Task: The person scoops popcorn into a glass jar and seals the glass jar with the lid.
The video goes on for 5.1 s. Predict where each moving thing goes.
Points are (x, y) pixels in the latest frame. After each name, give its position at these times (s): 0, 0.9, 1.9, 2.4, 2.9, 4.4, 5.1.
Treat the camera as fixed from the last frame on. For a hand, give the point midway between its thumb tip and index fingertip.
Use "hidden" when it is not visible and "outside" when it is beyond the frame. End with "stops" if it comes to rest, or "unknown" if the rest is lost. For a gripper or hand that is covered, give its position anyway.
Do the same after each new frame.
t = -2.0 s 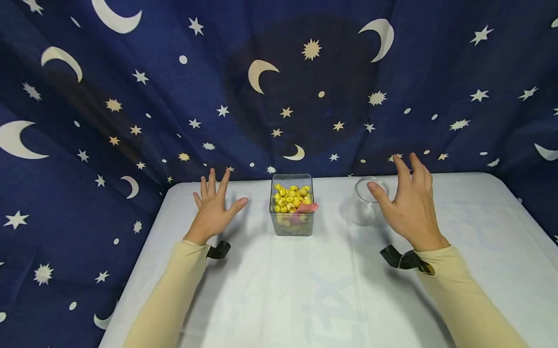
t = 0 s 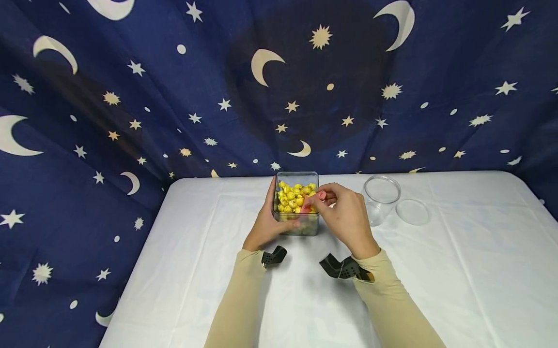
pink plastic scoop: (309, 203) (307, 199) (306, 198) (308, 194) stops
right hand: (322, 197) (322, 194) (324, 192) (330, 185) (330, 185) (330, 183) (336, 182)

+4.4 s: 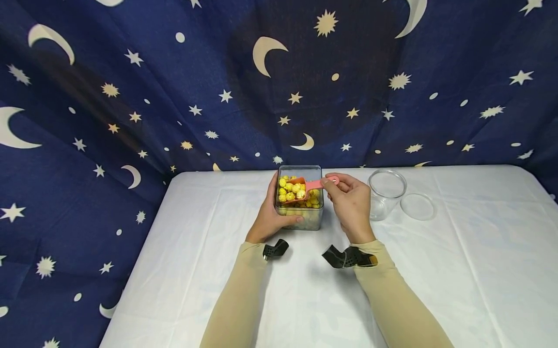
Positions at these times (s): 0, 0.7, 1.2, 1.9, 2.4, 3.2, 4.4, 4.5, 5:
pink plastic scoop: (309, 187) (311, 186) (313, 185) (319, 180) (321, 178) (323, 175) (347, 174) (351, 174) (368, 177)
right hand: (334, 177) (340, 177) (342, 178) (352, 175) (352, 174) (355, 172) (383, 170) (387, 170) (407, 173)

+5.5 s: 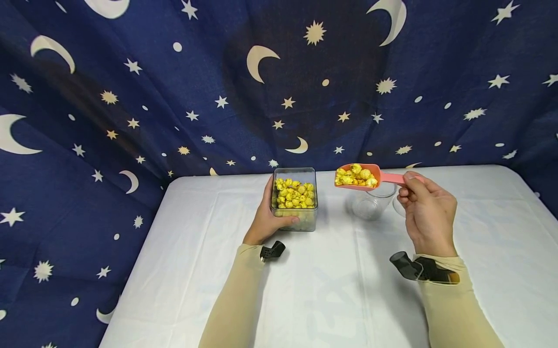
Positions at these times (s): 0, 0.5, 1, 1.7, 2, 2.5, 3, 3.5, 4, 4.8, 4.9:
pink plastic scoop: (377, 177) (395, 175) (404, 175) (415, 177) (417, 177) (420, 177) (423, 177) stops
right hand: (415, 173) (431, 171) (441, 170) (453, 170) (455, 171) (459, 169) (465, 169) (465, 169) (469, 168) stops

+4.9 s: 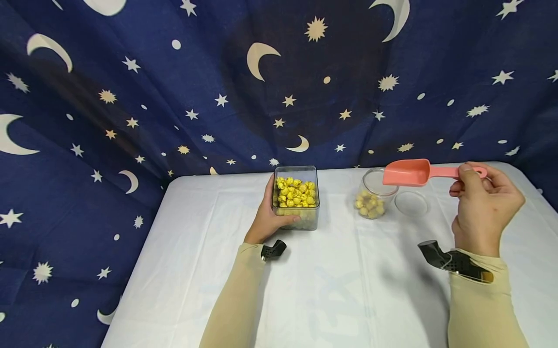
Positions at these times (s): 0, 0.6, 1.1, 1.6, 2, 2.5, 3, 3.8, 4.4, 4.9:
pink plastic scoop: (426, 172) (416, 170) (406, 171) (387, 174) (381, 175) (369, 178) (348, 177) (325, 175) (313, 176) (304, 179)
right hand: (474, 165) (463, 162) (452, 161) (432, 164) (425, 164) (411, 167) (389, 164) (356, 159) (335, 160) (320, 168)

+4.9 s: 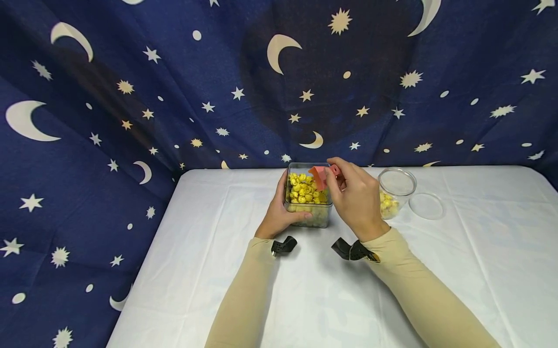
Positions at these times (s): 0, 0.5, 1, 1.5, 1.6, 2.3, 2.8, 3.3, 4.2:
pink plastic scoop: (321, 176) (317, 176) (317, 182) (318, 185) (317, 185) (315, 187) (312, 186) (313, 189) (317, 188)
right hand: (337, 165) (329, 170) (333, 172) (336, 173) (336, 172) (332, 179) (327, 180) (327, 182) (338, 175)

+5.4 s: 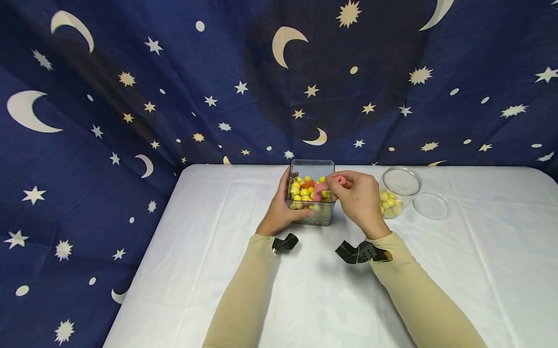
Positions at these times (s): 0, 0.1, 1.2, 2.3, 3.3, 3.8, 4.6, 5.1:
pink plastic scoop: (320, 189) (320, 187) (320, 187) (319, 184) (320, 180) (325, 180) (334, 179) (331, 180)
right hand: (337, 179) (340, 177) (337, 177) (339, 174) (347, 172) (354, 173) (362, 173) (359, 175)

